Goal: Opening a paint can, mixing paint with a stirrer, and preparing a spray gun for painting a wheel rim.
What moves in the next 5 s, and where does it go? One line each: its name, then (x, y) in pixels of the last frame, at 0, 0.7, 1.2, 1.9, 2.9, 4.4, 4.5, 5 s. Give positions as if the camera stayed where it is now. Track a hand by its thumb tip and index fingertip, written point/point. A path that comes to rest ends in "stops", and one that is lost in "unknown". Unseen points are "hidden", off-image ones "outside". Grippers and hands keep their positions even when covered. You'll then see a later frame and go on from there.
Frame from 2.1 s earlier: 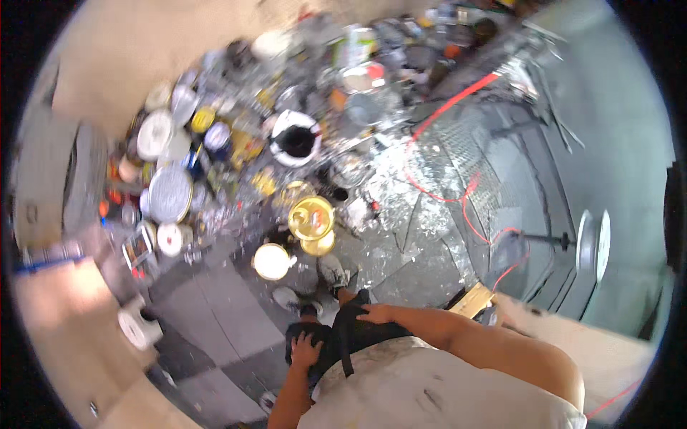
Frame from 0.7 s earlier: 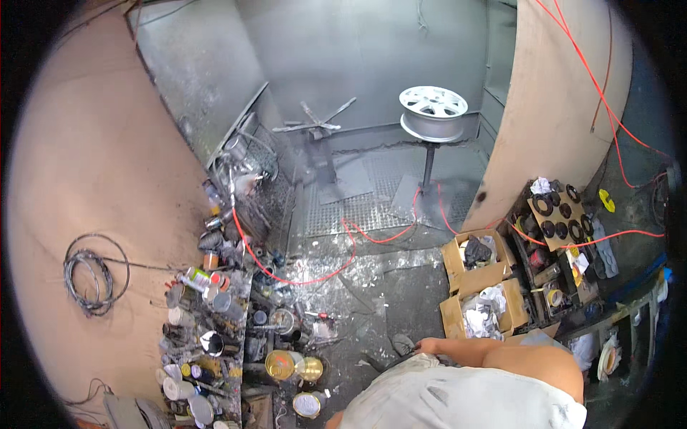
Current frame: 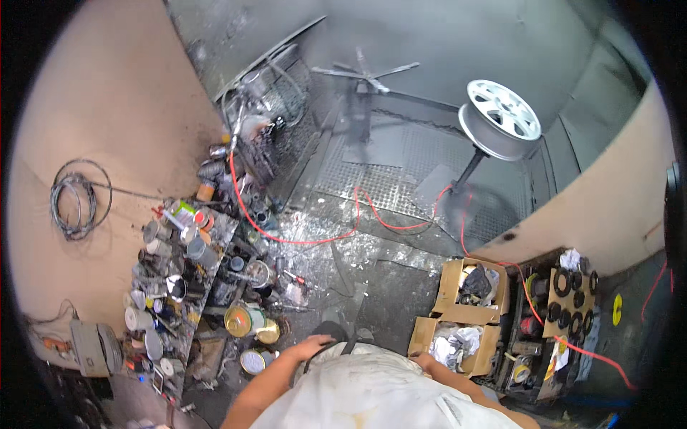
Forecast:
gray plastic mixing cup: (199, 250) (199, 250) (199, 250) (199, 250) (194, 253) (301, 281) (301, 309) (259, 381)
flat metal stirring stick: hidden hidden hidden (197, 251) (193, 258) (292, 276) (292, 307) (245, 358)
left hand: (333, 350)/(336, 343) (299, 282)/(295, 283) (310, 236)/(305, 240) (328, 249)/(327, 258) (209, 248)/(198, 269) (321, 271)/(286, 284) (318, 296)/(283, 310) (283, 365)/(255, 380)
right hand: (407, 359)/(412, 355) (407, 261)/(409, 262) (411, 234)/(412, 237) (353, 152)/(353, 155) (363, 166)/(364, 166) (294, 270)/(284, 271) (294, 301)/(290, 303) (233, 333)/(234, 334)

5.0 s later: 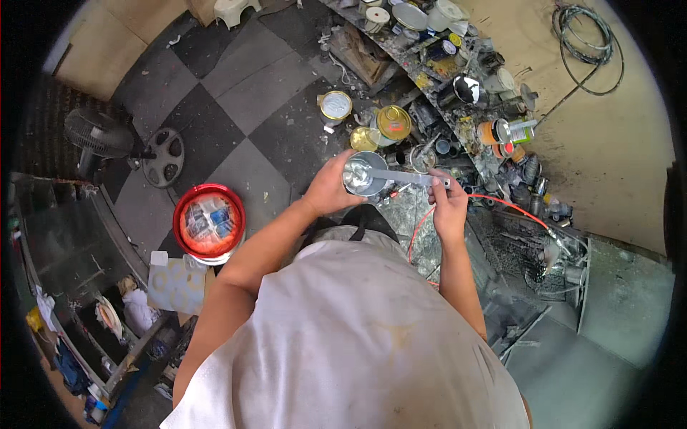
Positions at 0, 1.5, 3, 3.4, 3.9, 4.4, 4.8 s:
gray plastic mixing cup: (365, 174) (304, 70) (315, 101) (317, 100) stops
flat metal stirring stick: (403, 177) (351, 95) (347, 108) (340, 113) (356, 102) (355, 99) (341, 109)
left hand: (362, 199)/(356, 151) (305, 106)/(297, 81) (318, 121)/(307, 103) (320, 120)/(310, 102) (322, 117)/(314, 99) stops
right hand: (435, 179)/(429, 172) (365, 102)/(365, 104) (356, 111)/(357, 113) (347, 117)/(347, 118) (379, 101)/(377, 102) (374, 97)/(371, 99) (346, 112)/(348, 115)

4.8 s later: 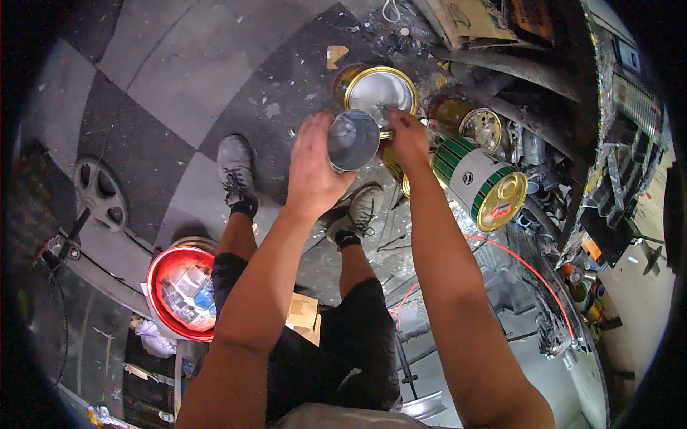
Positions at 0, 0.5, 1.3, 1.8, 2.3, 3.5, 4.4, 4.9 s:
flat metal stirring stick: (384, 110) (428, 174) (381, 109) (438, 162) (417, 171) (374, 105) (409, 154) (426, 157)
right hand: (396, 115)/(396, 113) (495, 199)/(481, 185) (398, 110)/(400, 109) (513, 188)/(495, 173) (481, 198)/(467, 184) (386, 106)/(387, 104) (460, 176)/(451, 164) (478, 179)/(466, 168)

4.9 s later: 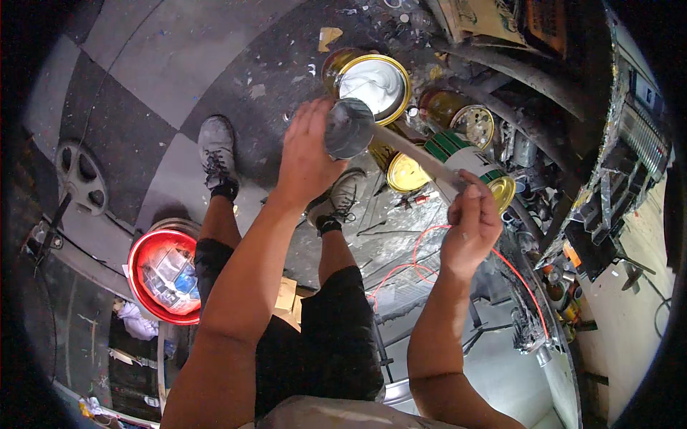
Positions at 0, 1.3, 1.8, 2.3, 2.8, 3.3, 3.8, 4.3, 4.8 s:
flat metal stirring stick: (419, 157) (388, 154) (392, 161) (403, 102) (414, 118) (396, 156) (397, 161) (385, 97) (431, 135)
right hand: (470, 185)/(459, 172) (425, 172)/(419, 161) (422, 181)/(417, 169) (435, 113)/(432, 109) (465, 140)/(460, 133) (450, 184)/(442, 174) (442, 190)/(436, 180) (405, 100)/(407, 98) (485, 159)/(475, 150)

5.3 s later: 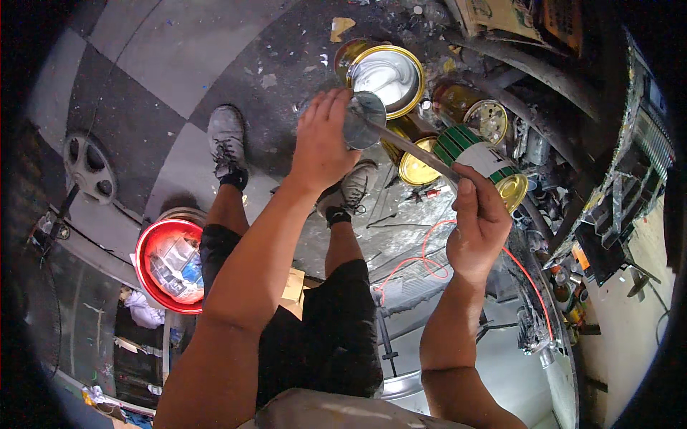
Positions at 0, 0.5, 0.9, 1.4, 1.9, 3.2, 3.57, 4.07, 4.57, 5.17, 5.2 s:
flat metal stirring stick: (410, 148) (407, 149) (414, 99) (420, 101) (396, 142) (435, 116) (399, 152) (424, 127) (407, 99) (376, 134) (375, 134)
right hand: (465, 181)/(457, 169) (460, 181)/(454, 169) (446, 112)/(446, 108) (471, 124)/(465, 119) (452, 176)/(447, 164) (477, 142)/(475, 137) (450, 183)/(448, 175) (471, 155)/(470, 149) (442, 114)/(445, 112) (400, 161)/(403, 153) (398, 163)/(401, 152)

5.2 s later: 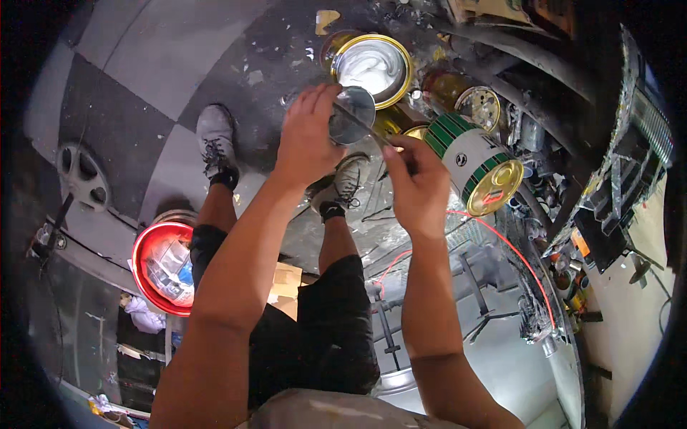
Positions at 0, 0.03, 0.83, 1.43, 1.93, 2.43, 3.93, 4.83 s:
gray plastic mixing cup: (350, 115) (352, 115) (334, 130) (338, 131) (328, 129) (331, 133) (322, 134) (321, 125)
flat metal stirring stick: (363, 125) (362, 125) (355, 120) (362, 118) (352, 120) (354, 122) (336, 123) (345, 112)
left hand: (342, 141)/(338, 87) (343, 141)/(338, 87) (335, 155)/(320, 102) (331, 157)/(309, 106) (328, 152)/(303, 102) (329, 156)/(309, 107) (325, 160)/(290, 110) (326, 152)/(290, 100)
right hand: (389, 152)/(391, 143) (386, 154)/(390, 143) (431, 198)/(405, 191) (377, 121)/(389, 108) (451, 216)/(465, 198) (487, 224)/(497, 214) unknown

